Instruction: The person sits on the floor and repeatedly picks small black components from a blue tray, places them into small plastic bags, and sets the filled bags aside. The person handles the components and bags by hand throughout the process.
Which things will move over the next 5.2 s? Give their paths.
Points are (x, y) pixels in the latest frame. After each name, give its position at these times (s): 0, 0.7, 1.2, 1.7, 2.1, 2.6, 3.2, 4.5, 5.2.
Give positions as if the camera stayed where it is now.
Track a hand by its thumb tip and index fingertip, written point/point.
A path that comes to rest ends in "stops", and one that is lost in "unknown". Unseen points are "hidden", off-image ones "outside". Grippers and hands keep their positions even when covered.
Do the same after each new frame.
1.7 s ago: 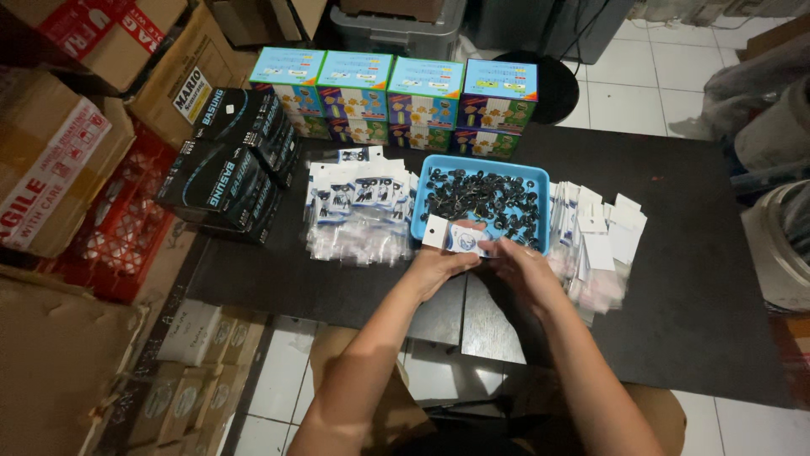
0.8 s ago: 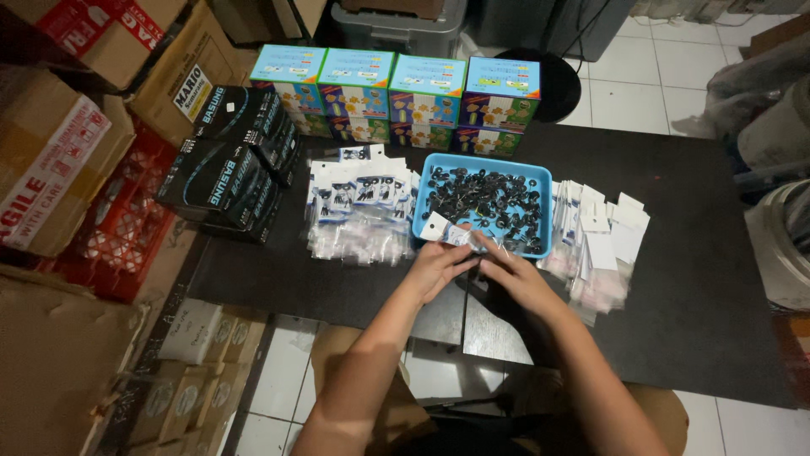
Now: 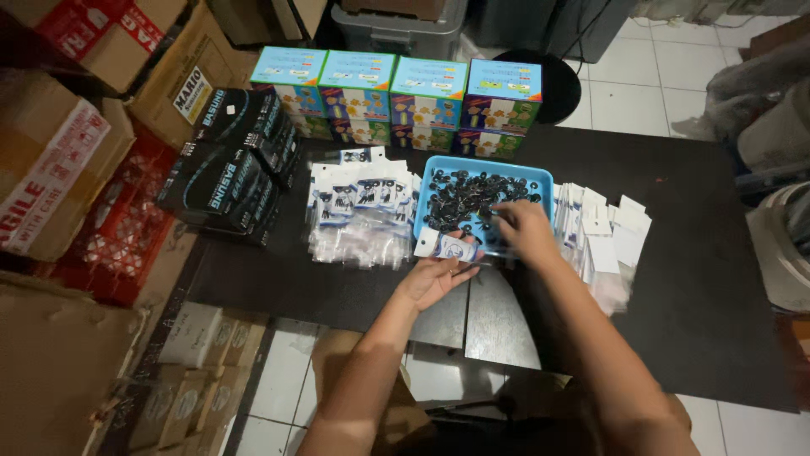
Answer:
clear plastic bag with white and blue header card: (461, 250) (459, 251) (460, 251) (461, 252) (463, 245) (471, 248) (475, 251) (467, 243) (459, 227)
bunch of small black components: hidden (478, 207) (513, 195) (524, 216) (516, 251) (504, 252) (476, 248) (461, 249) (449, 234)
left hand: (462, 268)/(464, 240) (461, 270)/(463, 241) (460, 271)/(462, 241) (461, 270)/(463, 241) (463, 264)/(463, 232) (478, 272)/(477, 237) (480, 276)/(482, 239) (473, 268)/(473, 231) (463, 249)/(460, 215)
right hand: (498, 226)/(495, 215) (478, 211)/(485, 210) (522, 197)/(526, 198) (531, 196)/(531, 197) (527, 263)/(529, 249) (516, 267)/(523, 248) (509, 271)/(521, 251) (517, 292)/(532, 259) (524, 247)/(519, 235)

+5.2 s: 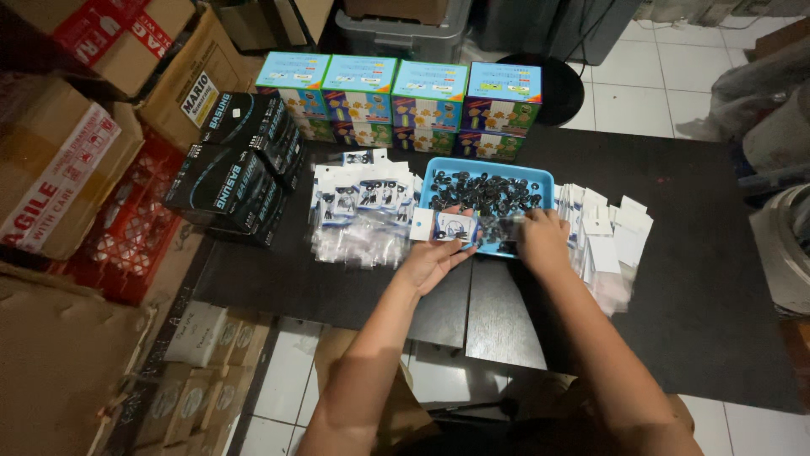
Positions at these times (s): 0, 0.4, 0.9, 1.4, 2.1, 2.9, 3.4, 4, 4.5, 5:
clear plastic bag with white and blue header card: (461, 228) (463, 228) (462, 227) (468, 229) (475, 234) (477, 237) (480, 240) (482, 251) stops
bunch of small black components: (451, 234) (453, 234) (452, 232) (458, 234) (465, 239) (467, 244) (470, 245) (475, 257) (480, 260) hidden
bunch of small black components: hidden hidden (536, 220) (524, 236) (507, 237) (509, 241) (506, 247) (488, 250) (484, 247) (479, 239)
left hand: (464, 250)/(461, 216) (466, 248)/(464, 216) (466, 247)/(463, 215) (472, 251)/(469, 216) (481, 259)/(479, 222) (485, 264)/(484, 225) (487, 268)/(487, 230) (494, 280)/(496, 241) (498, 286)/(502, 248) (489, 249)/(495, 254)
right hand: (526, 248)/(521, 236) (520, 242)/(524, 236) (546, 237)/(542, 219) (532, 236)/(541, 234) (525, 247)/(533, 251) (535, 256)/(534, 256) (519, 262)/(528, 260) (506, 264)/(530, 266) (500, 262)/(503, 253) (497, 261)/(511, 266)

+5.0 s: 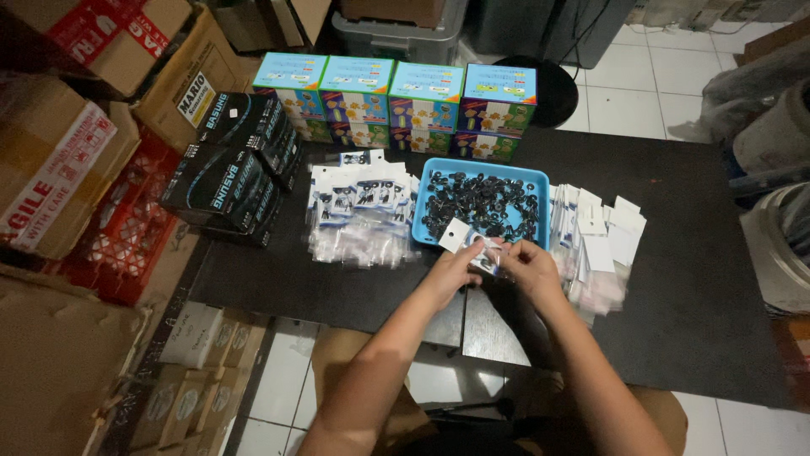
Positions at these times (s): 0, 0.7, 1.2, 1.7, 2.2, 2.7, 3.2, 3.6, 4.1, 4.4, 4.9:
clear plastic bag with white and blue header card: (482, 253) (473, 243) (406, 195) (375, 203) stops
clear plastic bag with white and blue header card: hidden hidden hidden (593, 241) (590, 236) (585, 247) (510, 254) (484, 240) (472, 244) (468, 247) (472, 254)
left hand: (485, 250)/(491, 255) (484, 249)/(482, 251) (421, 212)/(378, 174) (371, 207)/(361, 182) (388, 204)/(380, 190) (477, 242)/(480, 218) (510, 255)/(506, 261) (482, 238)/(476, 242) (474, 244)/(466, 242) (486, 265)/(472, 240) (483, 276)/(479, 247)
right hand: (493, 261)/(506, 266) (499, 269)/(501, 267) (532, 275)/(531, 270) (546, 271)/(546, 266) (578, 268)/(597, 254) (607, 263)/(606, 254) (517, 263)/(525, 258) (506, 276)/(512, 277) (493, 262)/(498, 256) (496, 256)/(491, 258) (495, 258)/(480, 256)

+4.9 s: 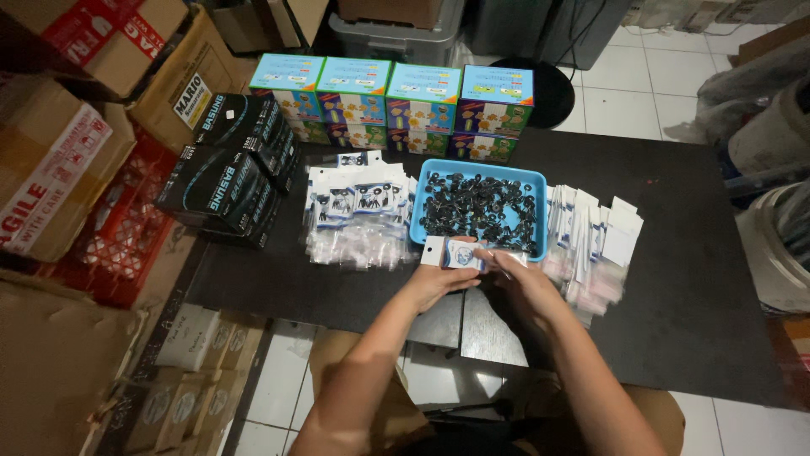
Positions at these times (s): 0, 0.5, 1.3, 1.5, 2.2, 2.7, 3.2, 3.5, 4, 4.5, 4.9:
clear plastic bag with white and blue header card: (470, 256) (470, 257) (459, 251) (451, 246) (454, 249) (453, 248) (459, 254) stops
bunch of small black components: hidden hidden hidden hidden (508, 228) (515, 235) (495, 260) (466, 257) (459, 257) stops
left hand: (480, 278)/(477, 248) (484, 282)/(477, 254) (465, 268)/(467, 243) (455, 261)/(455, 238) (461, 267)/(460, 240) (461, 267)/(459, 239) (467, 274)/(465, 243) (469, 277)/(468, 245) stops
right hand: (493, 259)/(478, 258) (500, 260)/(485, 247) (513, 271)/(504, 258) (540, 242)/(538, 229) (506, 234)/(512, 231) (513, 242)/(517, 231) (507, 270)/(515, 263) (489, 271)/(491, 265) (511, 287)/(500, 266) (498, 305)/(473, 270) (495, 304)/(470, 271)

